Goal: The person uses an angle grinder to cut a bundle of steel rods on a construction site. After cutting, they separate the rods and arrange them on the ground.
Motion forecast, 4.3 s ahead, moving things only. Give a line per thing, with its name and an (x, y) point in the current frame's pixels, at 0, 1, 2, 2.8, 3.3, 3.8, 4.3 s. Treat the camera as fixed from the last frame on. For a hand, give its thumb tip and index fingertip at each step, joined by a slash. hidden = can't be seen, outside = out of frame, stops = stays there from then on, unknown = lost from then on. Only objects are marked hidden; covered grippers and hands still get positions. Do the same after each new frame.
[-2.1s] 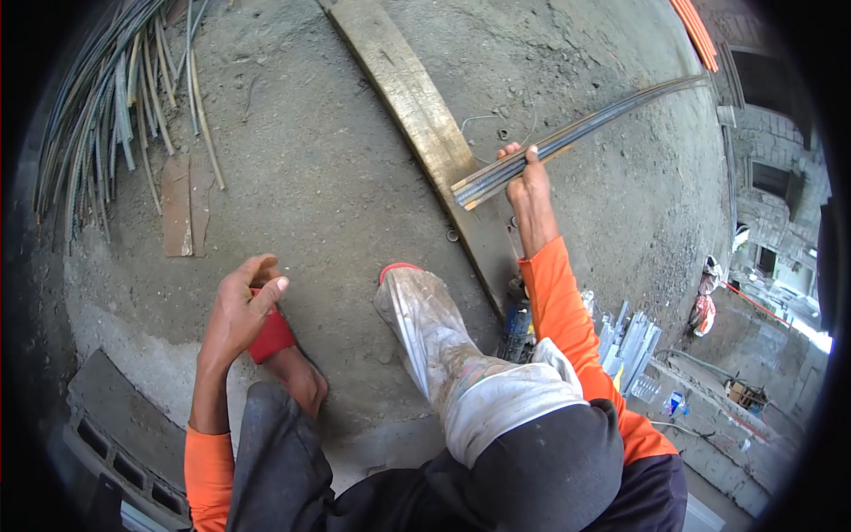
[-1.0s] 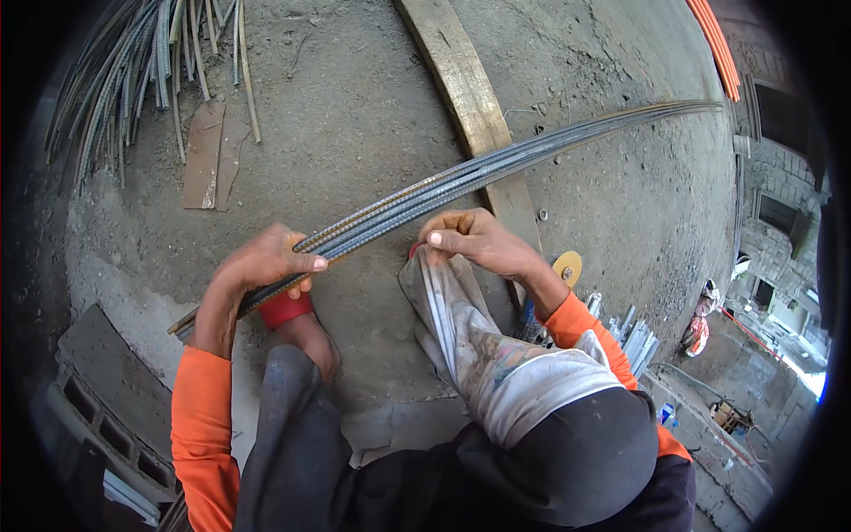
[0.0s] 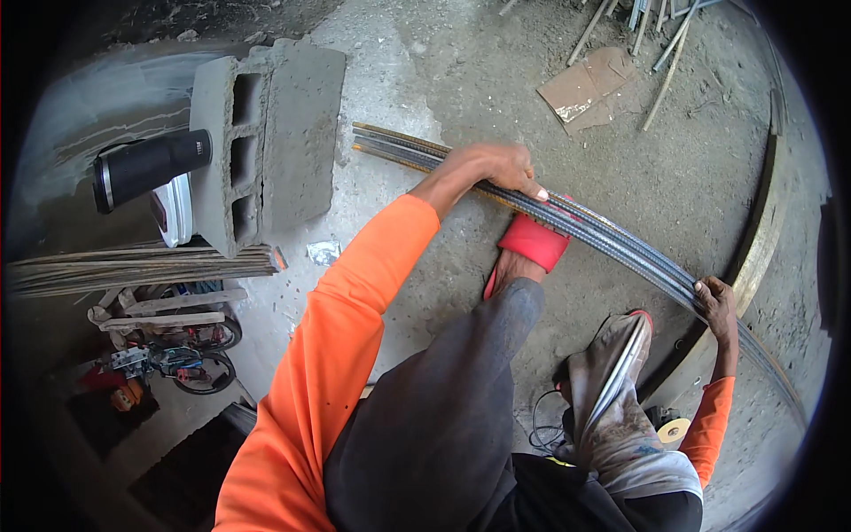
bundle of steel rebar rods: (618, 245) (626, 248) (612, 240) (643, 258) (635, 254) (611, 240) (667, 273)
left hand: (543, 200)/(520, 189) (537, 200)/(520, 185) (532, 205)/(522, 188) (546, 214)/(530, 195) (578, 226)/(569, 209) (543, 213)/(536, 194) (588, 241)/(578, 224)
right hand: (697, 282)/(702, 295) (670, 269)/(674, 269) (679, 281)/(689, 284) (675, 286)/(682, 266) (679, 293)/(694, 279) (658, 277)/(672, 262) (700, 311)/(684, 319)

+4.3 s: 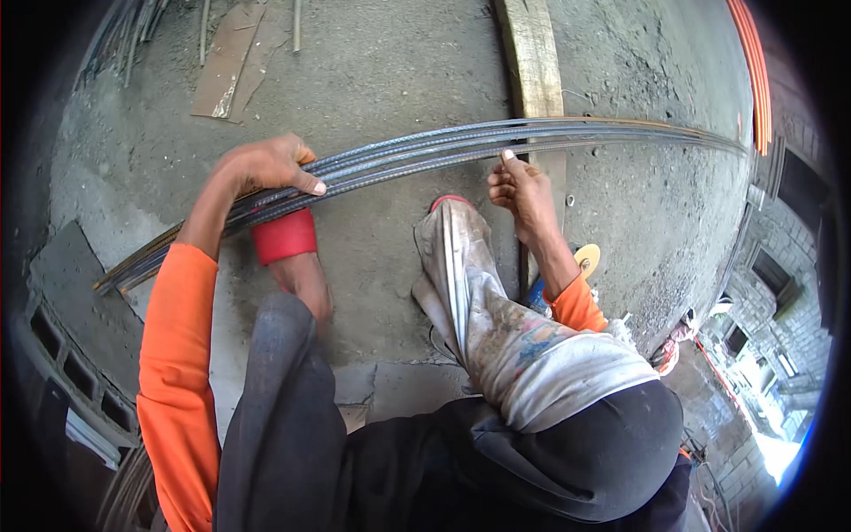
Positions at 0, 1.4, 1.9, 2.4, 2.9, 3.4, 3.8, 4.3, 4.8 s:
bundle of steel rebar rods: (432, 149) (390, 158) (390, 156) (390, 157) (396, 156) (392, 156) (385, 159) (419, 151) (446, 152)
left hand: (321, 196)/(309, 186) (332, 196)/(326, 179) (338, 193)/(331, 177) (336, 191)/(332, 173) (334, 190)/(326, 172) (323, 192)/(313, 176) (318, 203)/(314, 185) (295, 210)/(295, 186) (298, 209)/(293, 196)
right hand: (507, 150)/(497, 170) (515, 143)/(505, 143) (505, 145)/(495, 145) (476, 149)/(466, 154) (526, 141)/(516, 141) (521, 143)/(511, 145) (523, 141)/(513, 140) (503, 144)/(491, 148) (509, 153)/(495, 157)

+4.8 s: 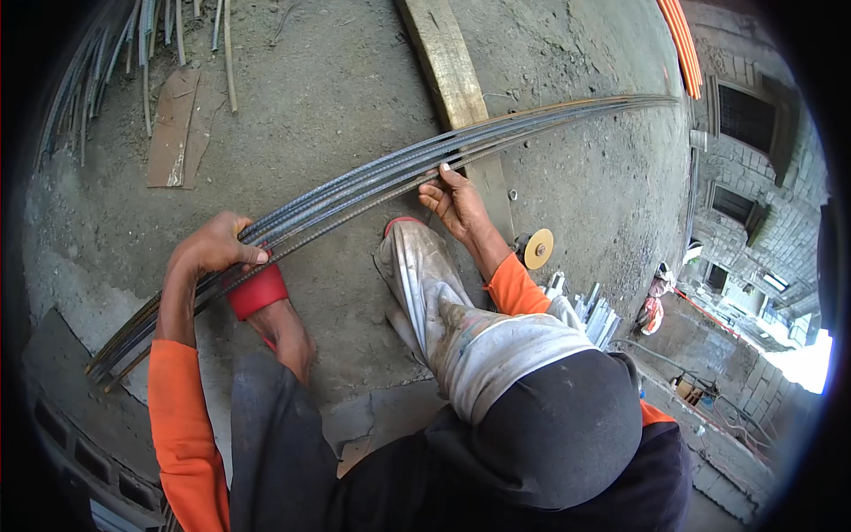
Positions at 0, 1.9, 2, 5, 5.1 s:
bundle of steel rebar rods: (386, 178) (328, 202) (330, 200) (363, 158) (363, 158)
left hand: (262, 262)/(256, 250) (275, 248)/(267, 235) (277, 253)/(269, 232) (187, 338)/(183, 310) (186, 356)/(186, 325)
right hand: (445, 164)/(432, 171) (446, 158)/(438, 159) (446, 158)/(438, 161) (574, 261)/(530, 250) (576, 269)/(532, 258)

